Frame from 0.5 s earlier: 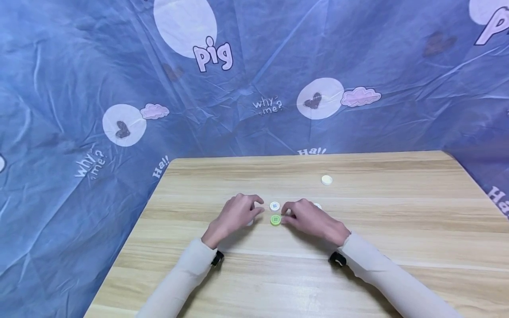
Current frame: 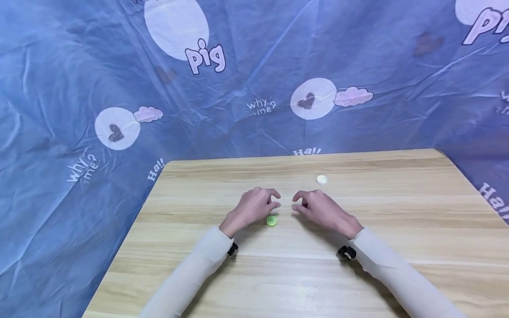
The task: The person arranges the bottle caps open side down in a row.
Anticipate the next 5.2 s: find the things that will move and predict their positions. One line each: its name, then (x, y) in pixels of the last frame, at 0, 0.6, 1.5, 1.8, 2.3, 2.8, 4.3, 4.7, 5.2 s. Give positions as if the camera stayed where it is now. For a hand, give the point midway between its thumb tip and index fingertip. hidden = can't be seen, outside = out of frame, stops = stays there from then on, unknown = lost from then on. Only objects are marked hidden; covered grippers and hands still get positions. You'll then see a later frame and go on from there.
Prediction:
white bottle cap with orange print: (321, 179) (321, 179) (321, 180) (320, 180) (318, 180) (310, 182) (290, 201) stops
left hand: (285, 202) (311, 189) (320, 183) (326, 182) (326, 183) (318, 185) (293, 196) (288, 196) (290, 199)
right hand: (299, 205) (320, 187) (329, 185) (330, 184) (328, 183) (319, 185) (298, 204) stops

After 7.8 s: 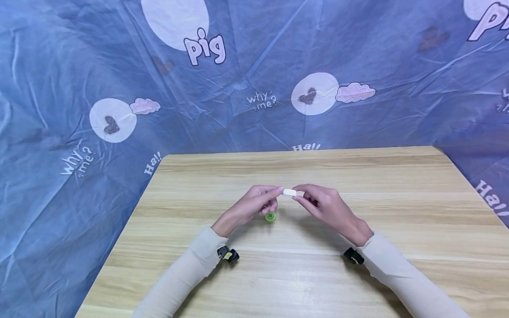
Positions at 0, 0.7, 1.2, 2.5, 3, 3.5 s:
white bottle cap with orange print: (289, 192) (289, 194) (290, 192) (301, 201) (309, 210) (312, 214)
left hand: (289, 194) (291, 195) (295, 193) (306, 204) (314, 212) (315, 220)
right hand: (300, 197) (299, 197) (304, 194) (311, 204) (318, 212) (321, 217)

